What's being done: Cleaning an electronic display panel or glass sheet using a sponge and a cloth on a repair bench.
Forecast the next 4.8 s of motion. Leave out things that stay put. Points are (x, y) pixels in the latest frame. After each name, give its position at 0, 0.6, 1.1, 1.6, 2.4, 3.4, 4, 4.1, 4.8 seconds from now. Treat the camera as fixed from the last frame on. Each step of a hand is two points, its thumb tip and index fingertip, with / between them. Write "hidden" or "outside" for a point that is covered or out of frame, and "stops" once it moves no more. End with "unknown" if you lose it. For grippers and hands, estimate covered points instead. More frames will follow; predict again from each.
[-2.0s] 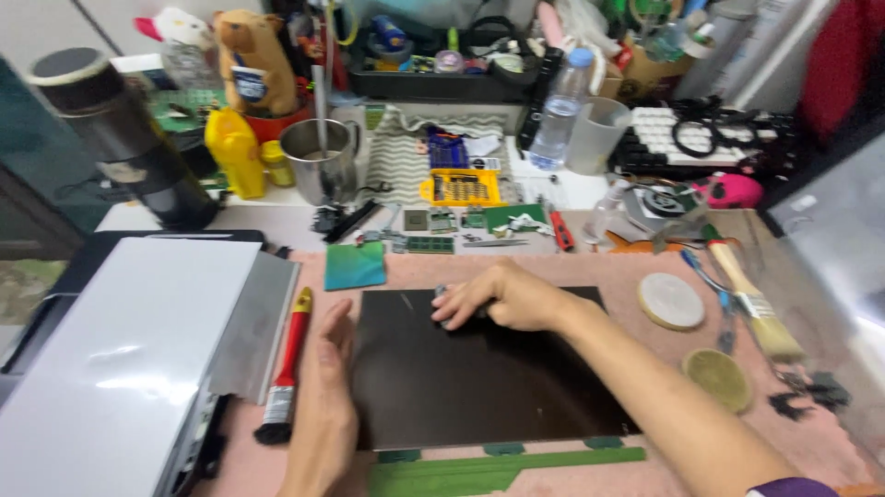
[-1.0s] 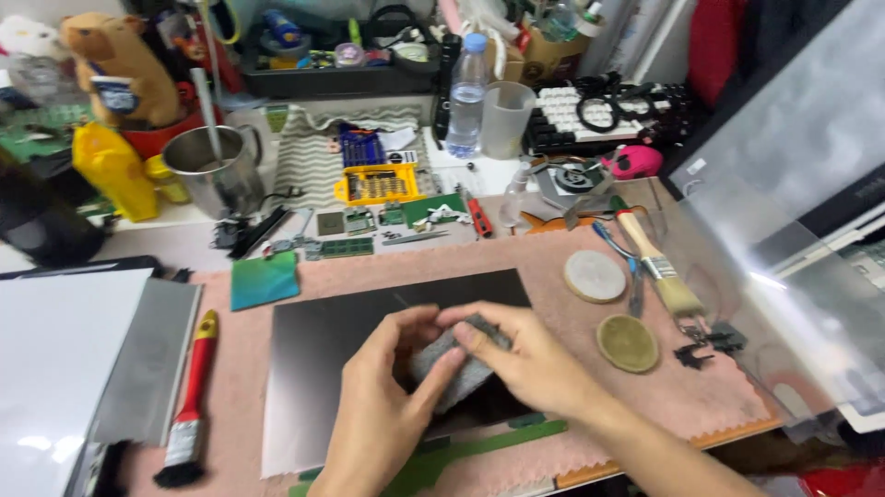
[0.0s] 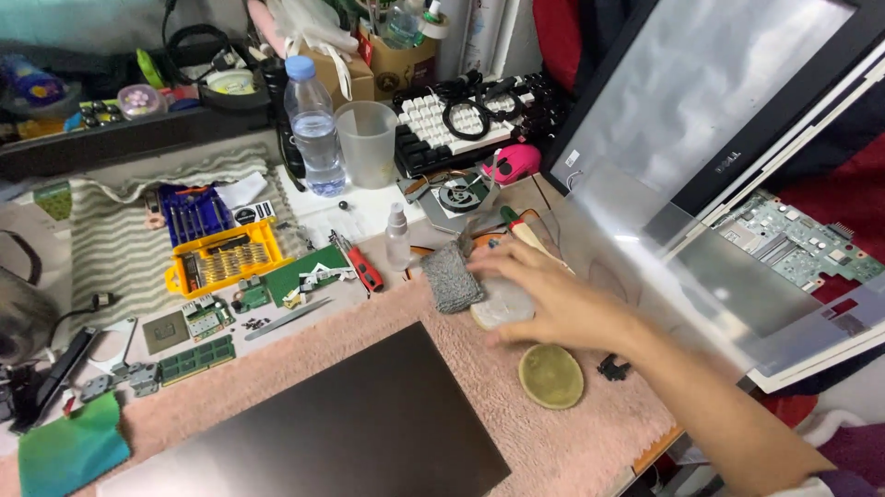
round white sponge pad: (502, 304) (505, 328) outside outside outside outside outside outside outside
left hand: (288, 454)/(283, 434) outside outside outside outside outside outside outside outside
right hand: (483, 352)/(471, 274) (495, 364)/(469, 326) outside outside outside outside outside outside outside

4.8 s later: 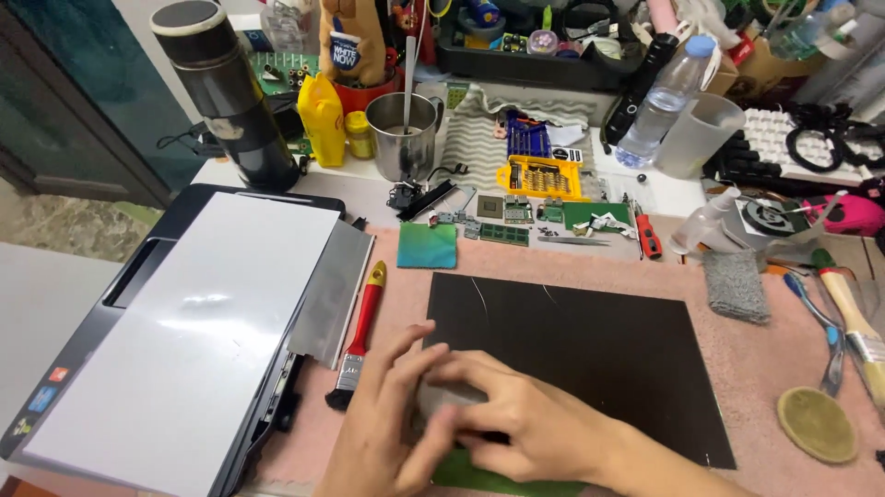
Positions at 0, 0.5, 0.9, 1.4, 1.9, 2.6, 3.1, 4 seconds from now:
round white sponge pad: (448, 407) (489, 385) (485, 375) (493, 318) (465, 303) (495, 310) (484, 394) (560, 388)
left hand: (446, 406)/(442, 346) (490, 445)/(462, 342) (490, 442)/(461, 335) (491, 437)/(455, 333) (490, 436)/(453, 332) (493, 446)/(457, 333) (495, 479)/(469, 343) (504, 476)/(481, 446)
right hand: (463, 442)/(441, 433) (496, 417)/(478, 411) (496, 404)/(477, 399) (490, 340)/(472, 331) (462, 323)/(447, 313) (487, 328)/(471, 315) (487, 426)/(459, 403) (570, 417)/(537, 385)

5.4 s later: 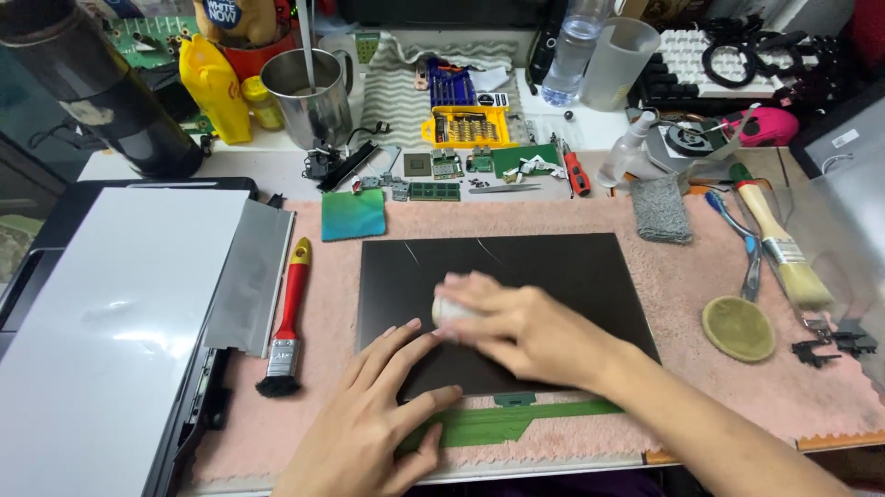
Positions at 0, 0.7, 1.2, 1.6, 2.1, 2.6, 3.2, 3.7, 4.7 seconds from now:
round white sponge pad: (458, 311) (480, 265) (469, 284) (504, 287) (539, 316) (559, 325) (550, 344) (568, 360) (609, 310)
left hand: (441, 433)/(458, 395) (436, 428)/(452, 399) (525, 428)/(517, 412) (539, 433)/(544, 427) (537, 403)/(525, 413) (540, 409)/(523, 425) (526, 402)/(524, 418) stops
right hand: (465, 343)/(432, 325) (476, 288)/(456, 269) (469, 306)/(445, 291) (503, 310)/(477, 289) (540, 341)/(518, 327) (562, 351)/(542, 336) (546, 371)/(528, 351) (572, 392)/(546, 375) (606, 330)/(583, 311)

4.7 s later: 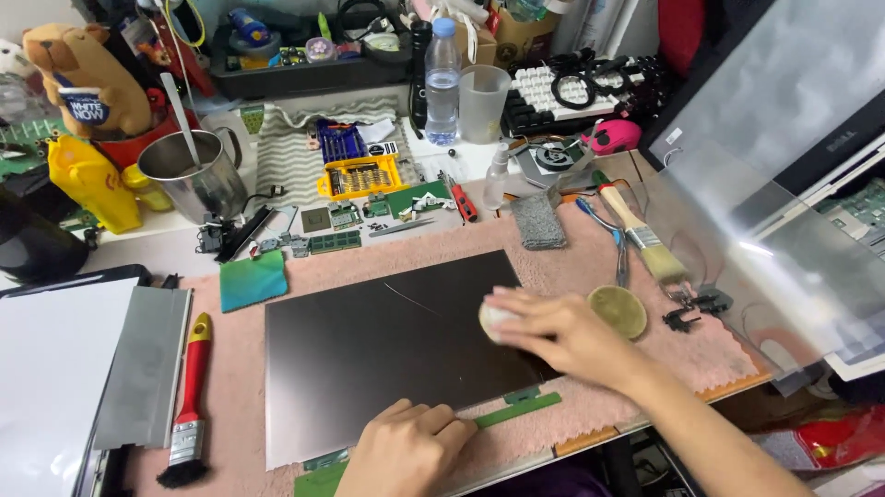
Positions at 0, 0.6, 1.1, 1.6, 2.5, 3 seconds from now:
round white sponge pad: (502, 320) (473, 277) (315, 324) (297, 331) (353, 324) (290, 347)
left hand: (448, 429)/(455, 438) (491, 414)/(467, 442) (495, 426)/(483, 439) (496, 420)/(484, 430) (484, 426)/(483, 435) (487, 431)/(484, 432)
right hand: (502, 339)/(481, 326) (483, 295)/(461, 280) (326, 341)/(300, 332) (308, 348)/(280, 338) (366, 346)/(337, 331) (305, 366)/(275, 358)

